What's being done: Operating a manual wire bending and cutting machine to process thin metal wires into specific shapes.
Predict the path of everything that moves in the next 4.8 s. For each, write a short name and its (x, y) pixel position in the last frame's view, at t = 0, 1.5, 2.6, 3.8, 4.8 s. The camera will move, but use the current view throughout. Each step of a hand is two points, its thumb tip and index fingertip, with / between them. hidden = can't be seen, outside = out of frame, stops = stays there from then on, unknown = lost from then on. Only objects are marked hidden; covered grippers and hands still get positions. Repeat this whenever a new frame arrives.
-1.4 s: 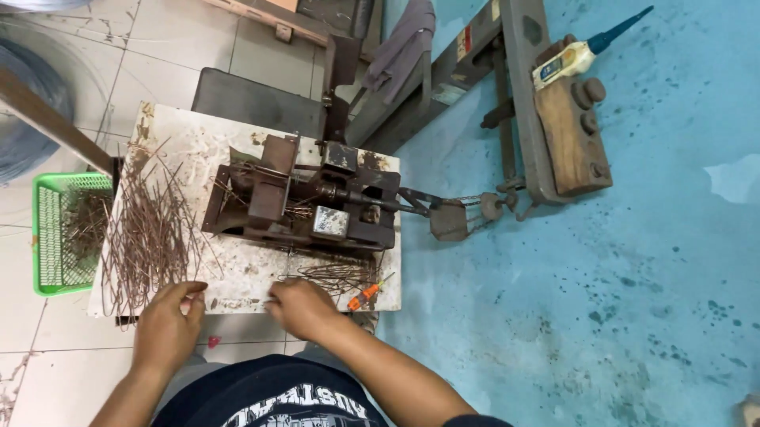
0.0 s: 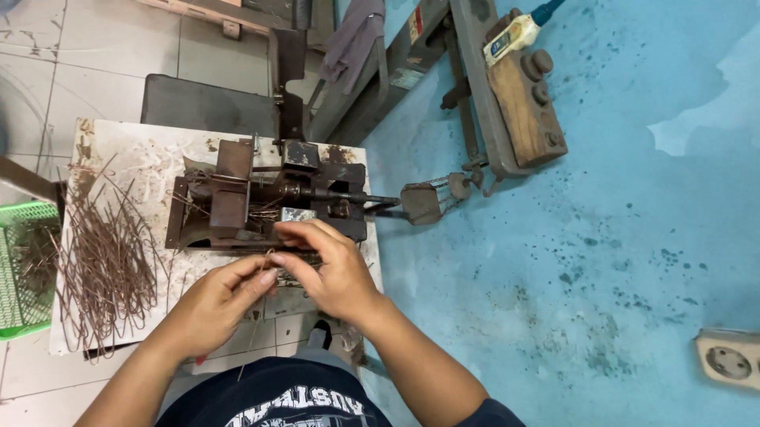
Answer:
thin bent metal wire: (268, 263) (289, 190) hidden hidden hidden
left hand: (273, 276)/(292, 256) (258, 221)/(257, 186) (255, 217)/(250, 204) (245, 218)/(256, 174) (253, 220)/(270, 164)
right hand: (276, 257)/(277, 225) (331, 193)/(331, 192) (350, 236)/(352, 225) (372, 210)/(366, 193) (370, 239)/(368, 228)

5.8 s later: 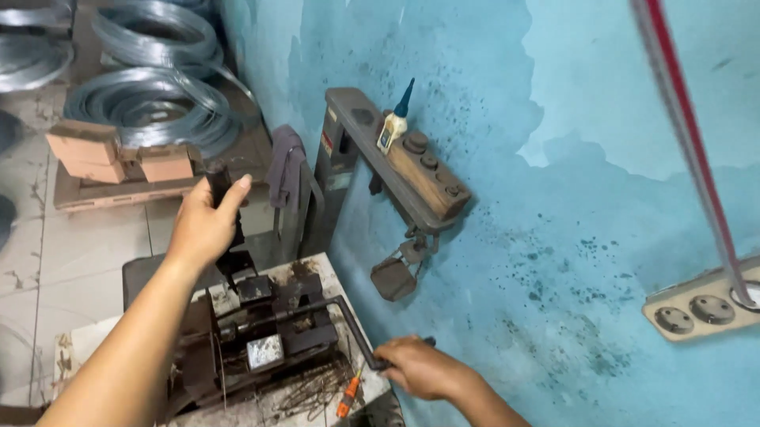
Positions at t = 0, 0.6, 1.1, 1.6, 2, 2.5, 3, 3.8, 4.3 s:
black metal crank handle: (360, 334) (332, 258) (343, 328) (351, 294) (332, 281) (343, 299) (346, 300) hidden hidden
hinged clamp lever with black grip: (228, 219) (270, 340) (268, 338) stops
left hand: (246, 180)/(244, 189) (306, 387)/(299, 404) (307, 381)/(294, 399) (312, 383)/(299, 397) (311, 378)/(296, 395) (306, 375)/(294, 392) (310, 379)/(297, 390) (310, 385)/(296, 399) (309, 382)/(296, 399)
right hand: (380, 375)/(376, 362) (330, 229)/(332, 216) (356, 366)/(353, 359) (381, 302)/(371, 293) (322, 265)/(317, 262) (345, 309)/(343, 320) (350, 325)/(352, 328) (227, 289)/(235, 289) (239, 284)/(241, 299)

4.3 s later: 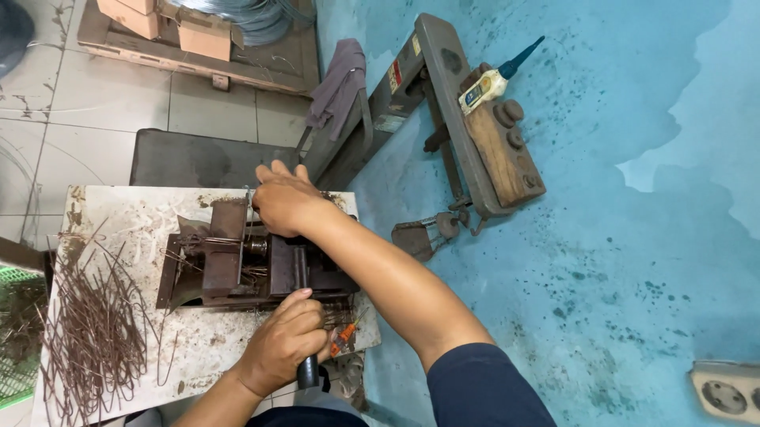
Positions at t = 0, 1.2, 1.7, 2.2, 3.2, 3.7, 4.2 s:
black metal crank handle: hidden (367, 281) (397, 271) (365, 214) (396, 242) (363, 250) (394, 230)
right hand: (281, 208)/(277, 223) (361, 326)/(368, 323) (422, 307)/(434, 308) (365, 189)/(362, 176) (426, 249)/(419, 232) (357, 268)/(361, 260) (429, 229)/(418, 215)

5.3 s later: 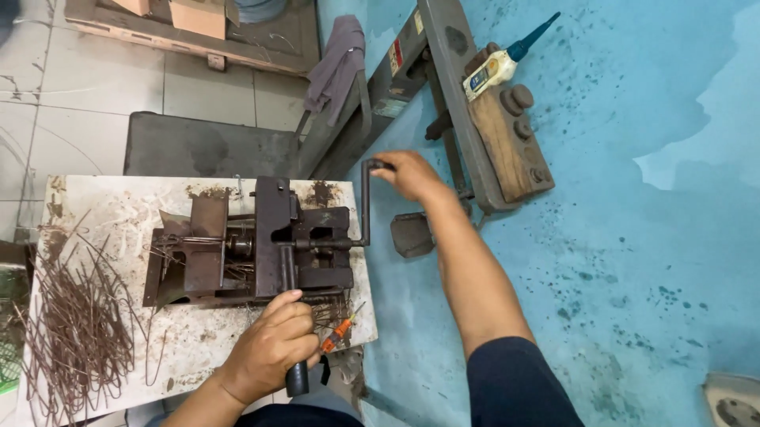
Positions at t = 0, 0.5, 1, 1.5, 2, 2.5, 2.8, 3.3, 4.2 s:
black metal crank handle: (366, 204) (364, 284) (419, 330) (415, 325) (399, 322) (380, 286) stops
hinged clamp lever with black grip: (287, 269) (287, 269) (287, 165) (268, 87) stops
thin bent metal wire: (156, 352) (156, 352) (156, 352) (156, 352) (156, 352) (156, 352) (156, 352) (164, 353) (229, 382)
left hand: (324, 343)/(308, 352) (324, 345)/(308, 350) (339, 148)/(317, 154) (261, 210)/(262, 188) (244, 246)/(241, 248) (184, 272)/(177, 253) (181, 382)/(157, 362) (170, 404)/(166, 383) (214, 385)/(214, 377)
right hand: (370, 173)/(373, 157) (345, 319)/(357, 311) (388, 346)/(403, 341) (377, 324)/(397, 337) (375, 322)/(389, 330) (346, 336)/(352, 311) (296, 382)/(298, 359) (238, 388)/(235, 368) (244, 390)/(226, 394)

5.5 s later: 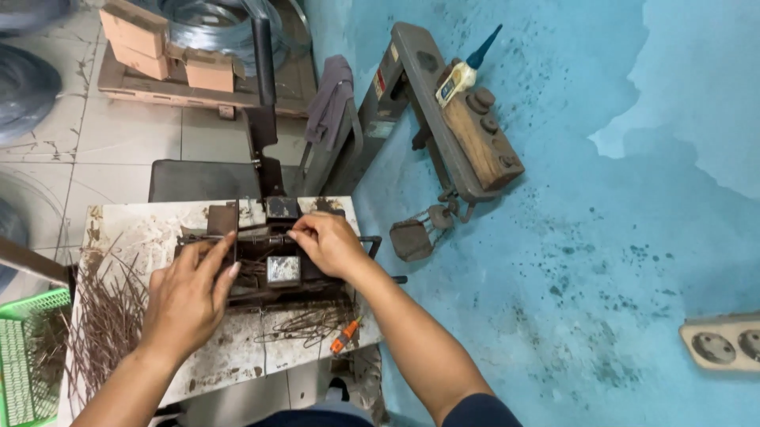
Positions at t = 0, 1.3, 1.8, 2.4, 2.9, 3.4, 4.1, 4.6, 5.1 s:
black metal crank handle: (374, 250) (374, 250) (362, 240) (360, 250) (379, 266) (405, 192) (346, 251) (351, 181) (351, 242)
hinged clamp lever with black grip: (265, 109) (265, 109) (265, 109) (265, 109) (264, 112) (290, 247) (290, 261) stops
left hand: (234, 270)/(230, 233) (243, 266)/(243, 249) (237, 271)/(243, 232) (243, 269)/(242, 222) (286, 72)/(269, 48) (336, 249)/(312, 265) (323, 320)/(309, 332) stops
right hand: (290, 231)/(294, 234) (388, 266)/(392, 242) (356, 249)/(351, 244) (344, 299)/(355, 272) (377, 322)/(374, 331) (408, 240)/(416, 228) (355, 308)/(360, 304) (376, 170)/(376, 154) (391, 317)/(388, 308)

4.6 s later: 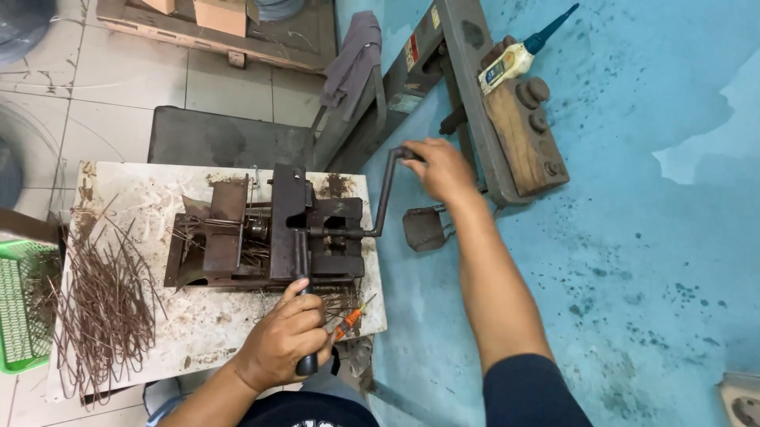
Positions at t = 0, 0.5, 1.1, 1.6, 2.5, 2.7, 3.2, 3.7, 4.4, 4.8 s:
black metal crank handle: (385, 193) (385, 278) (370, 239) (395, 199) (407, 248) (402, 217) (374, 196) (370, 270) (390, 273) (383, 260)
hinged clamp lever with black grip: (302, 256) (301, 257) (300, 253) (302, 256) (302, 255) (301, 255) (299, 253) (301, 246) (286, 84) (284, 75)
left hand: (333, 339)/(317, 347) (334, 335)/(316, 348) (331, 330)/(315, 341) (332, 332)/(317, 343) (335, 331)/(315, 342) (336, 335)/(320, 344) (335, 333)/(320, 341) (340, 317)/(323, 330) (305, 86)/(277, 23) (222, 152)/(222, 131)
right hand: (403, 161)/(404, 143) (403, 331)/(399, 316) (366, 263)/(367, 257) (420, 175)/(422, 160) (437, 278)/(428, 263) (438, 209)/(431, 195) (380, 167)/(385, 155) (366, 318)/(372, 312) (376, 320)/(392, 296) (368, 301)/(380, 278)

